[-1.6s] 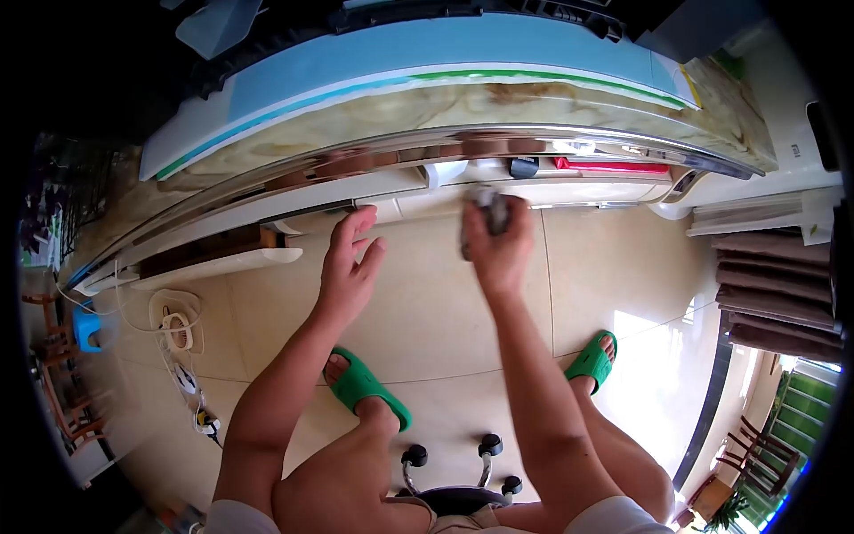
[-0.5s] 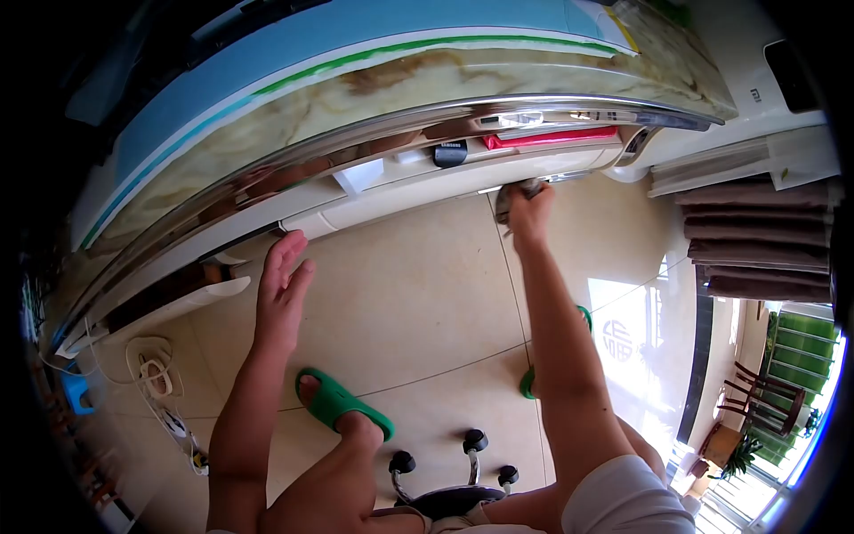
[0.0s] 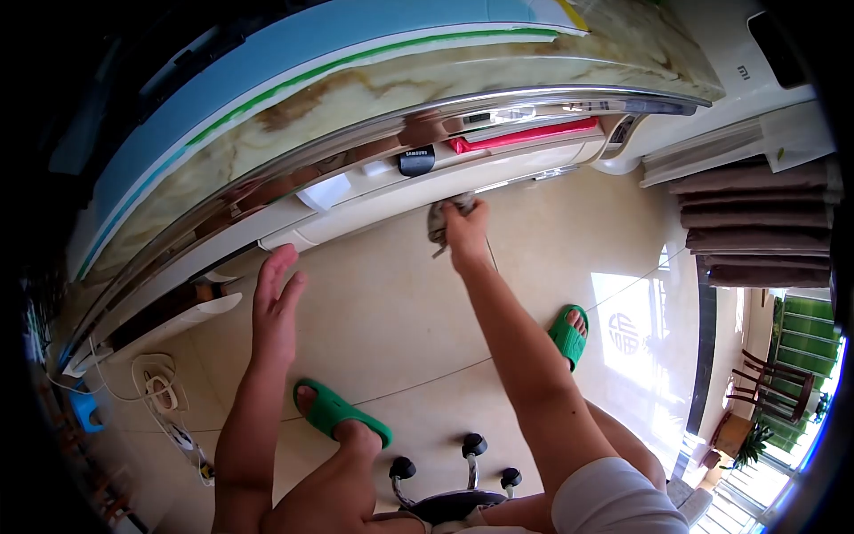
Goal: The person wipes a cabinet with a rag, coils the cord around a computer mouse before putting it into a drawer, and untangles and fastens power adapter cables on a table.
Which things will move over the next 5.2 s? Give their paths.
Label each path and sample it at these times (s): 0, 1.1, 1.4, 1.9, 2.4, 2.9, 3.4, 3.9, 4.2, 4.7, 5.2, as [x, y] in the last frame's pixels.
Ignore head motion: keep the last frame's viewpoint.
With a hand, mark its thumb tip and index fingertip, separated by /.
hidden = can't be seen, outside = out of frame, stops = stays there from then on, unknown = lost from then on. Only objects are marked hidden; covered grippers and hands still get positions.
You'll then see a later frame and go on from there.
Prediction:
gray rag: [447, 218] [375, 245] [504, 201] [572, 184] [535, 194] [627, 133] [653, 128] [593, 181] [566, 179] [523, 240] [296, 351]
left hand: [300, 275]/[289, 247] [294, 286]/[292, 259] [315, 286]/[314, 264] [328, 290]/[321, 268] [344, 291]/[339, 267] [337, 299]/[333, 277] [338, 303]/[336, 284] [341, 308]/[342, 291] [346, 313]/[348, 297] [322, 351]/[321, 329] [193, 447]/[192, 419]
right hand: [446, 202]/[464, 201] [370, 228]/[372, 229] [506, 186]/[505, 187] [574, 166]/[576, 164] [541, 183]/[558, 181] [623, 140]/[636, 124] [643, 122]/[662, 118] [594, 169]/[609, 170] [569, 170]/[582, 173] [519, 236]/[536, 224] [285, 359]/[302, 316]

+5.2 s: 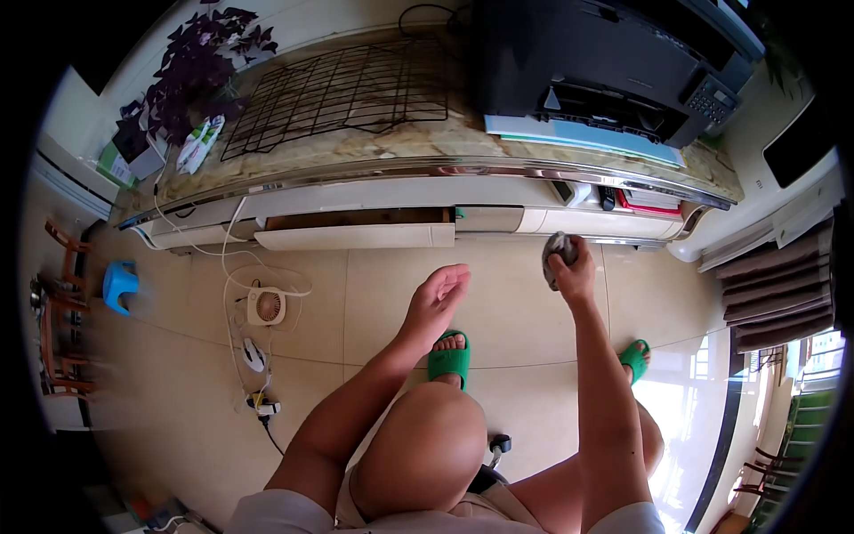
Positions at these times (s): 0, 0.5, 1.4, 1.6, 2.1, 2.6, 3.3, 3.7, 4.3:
gray rag: [556, 256] [458, 269] [390, 254] [387, 249] [386, 244] [384, 243] [300, 291] [250, 282] [252, 220]
left hand: [467, 283]/[465, 270] [379, 247]/[379, 247] [296, 242]/[290, 239] [300, 237]/[294, 232] [299, 227]/[295, 219] [280, 219]/[282, 211] [234, 333]/[241, 339] [241, 322]/[250, 318] [253, 321]/[260, 318]
right hand: [554, 255]/[566, 240] [452, 278]/[468, 247] [377, 254]/[413, 236] [376, 244]/[412, 232] [375, 237]/[408, 222] [373, 234]/[407, 222] [292, 288]/[299, 274] [252, 289]/[246, 268] [253, 227]/[250, 211]

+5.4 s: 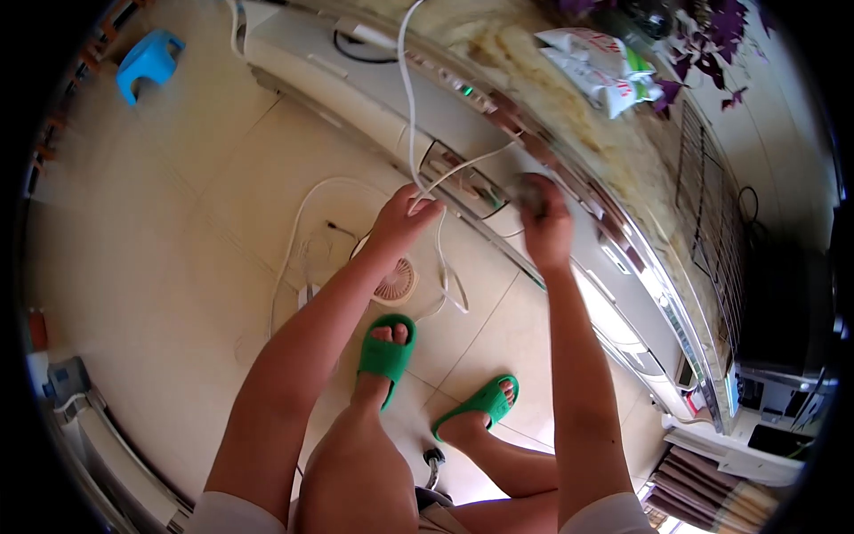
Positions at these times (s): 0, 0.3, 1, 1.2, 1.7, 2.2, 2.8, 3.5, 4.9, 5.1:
gray rag: [528, 196] [553, 198] [527, 148] [458, 120] [497, 137] [463, 153] [460, 128] [501, 166] [578, 344] [544, 296]
pair of white cables: [423, 195] [442, 173] [458, 160] [434, 181] [417, 183] [405, 177] [400, 169] [410, 182] [420, 187] [420, 187]
left hand: [442, 204]/[431, 191] [440, 178]/[448, 186] [450, 161]/[463, 172] [440, 176]/[451, 178] [417, 181]/[419, 167] [397, 173]/[404, 158] [404, 166]/[413, 157] [419, 176]/[423, 162] [278, 353]/[248, 329] [306, 388]/[274, 370]
right hand: [531, 203]/[533, 181] [546, 218]/[552, 188] [523, 151]/[527, 126] [467, 146]/[450, 115] [483, 142]/[489, 118] [472, 192]/[468, 153] [437, 143]/[450, 124] [488, 182]/[493, 156] [582, 366]/[589, 335] [546, 314]/[554, 285]

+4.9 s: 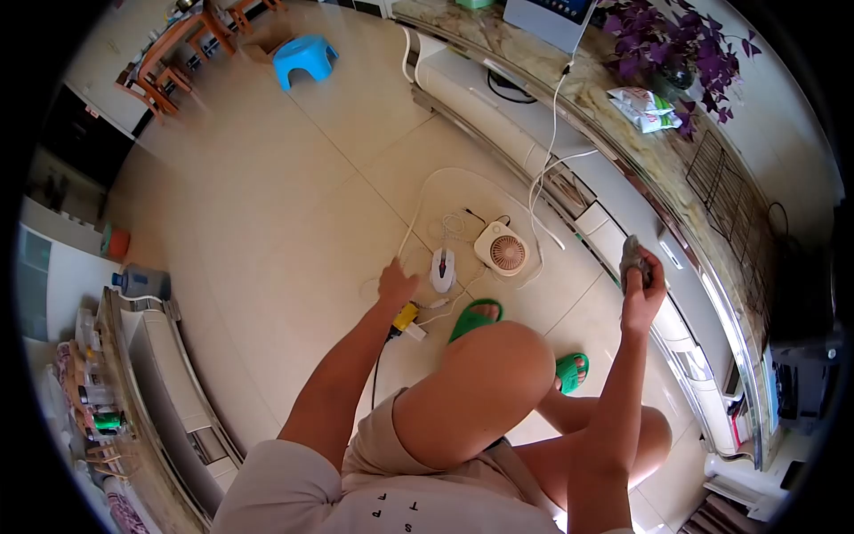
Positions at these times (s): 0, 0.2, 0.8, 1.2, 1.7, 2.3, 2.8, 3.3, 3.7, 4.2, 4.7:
gray rag: [634, 263] [614, 238] [617, 190] stops
black power cord with plug: [380, 350] [385, 342] [394, 327] [395, 326] [398, 328] [378, 317] [375, 308] [384, 311] [384, 313] [375, 311] [366, 312]
left hand: [419, 274]/[396, 257] [421, 321]/[396, 304] [413, 327]/[391, 328] [406, 330]/[399, 330] [413, 333]/[403, 329] [397, 323]/[387, 312] [396, 320]/[386, 304] [392, 327]/[391, 329] [392, 332]/[389, 335] [385, 328]/[386, 330] [381, 333]/[378, 335]
right hand: [635, 268]/[639, 250] [613, 241]/[618, 224] [608, 200]/[610, 179] [561, 224]/[547, 215] [467, 313]/[457, 310] [445, 291]/[440, 290] [401, 304]/[404, 295] [408, 298]/[411, 291] [409, 299]/[410, 295] [405, 296]/[407, 291] [405, 306]/[400, 297]

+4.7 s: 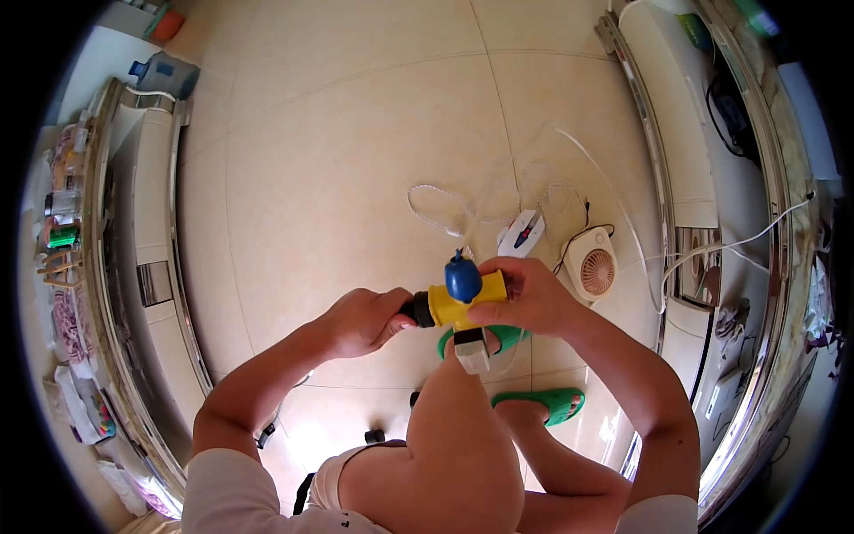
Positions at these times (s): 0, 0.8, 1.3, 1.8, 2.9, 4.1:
yellow multi-socket adapter with plugs: [464, 302] [594, 232] [577, 253] [517, 225] [457, 194] [566, 291]
black power cord with plug: [415, 310] [401, 329] stops
small cream desk fan: [591, 266] [591, 266] [591, 266] [591, 266] [588, 265] outside
left hand: [414, 318]/[407, 308] [399, 274]/[397, 246] [526, 252]/[520, 226] [449, 232]/[442, 182] [398, 193]/[396, 168] [545, 267]/[535, 269]
right hand: [475, 317]/[472, 284] [586, 229]/[577, 215] [548, 247]/[543, 228] [659, 286]/[676, 284] [576, 297]/[617, 251] unknown

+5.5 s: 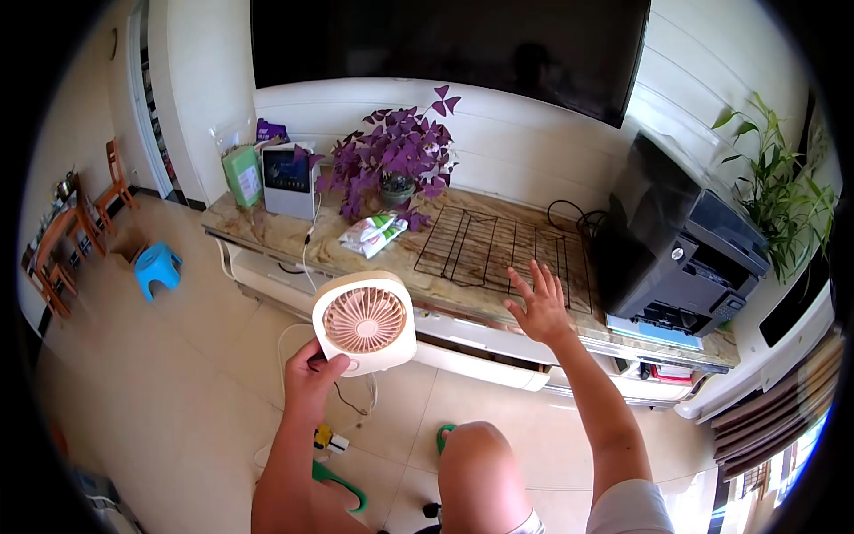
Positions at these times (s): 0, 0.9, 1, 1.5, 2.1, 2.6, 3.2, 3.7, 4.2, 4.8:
small cream desk fan: [364, 323] [425, 273] [428, 271] [435, 285] [502, 238] [430, 287] [556, 188] [571, 216] [571, 213] [562, 212]
black wire rack: [504, 255] [504, 229] [492, 231] stops
left hand: [347, 358]/[341, 335] [405, 301]/[403, 286] [408, 299]/[405, 284] [412, 314]/[406, 289] [383, 332]/[385, 334] [368, 306]/[375, 302] [378, 322]/[387, 313] [383, 324]/[389, 317] [382, 322]/[388, 318] [358, 316]/[364, 311]
right hand: [506, 304]/[511, 271] [509, 267]/[512, 246] [505, 264]/[511, 242] [467, 310]/[462, 291] [516, 274]/[514, 263] [448, 318]/[438, 310] [553, 221]/[567, 224] [564, 234]/[579, 239] [562, 229]/[579, 234] [567, 229]/[583, 223]

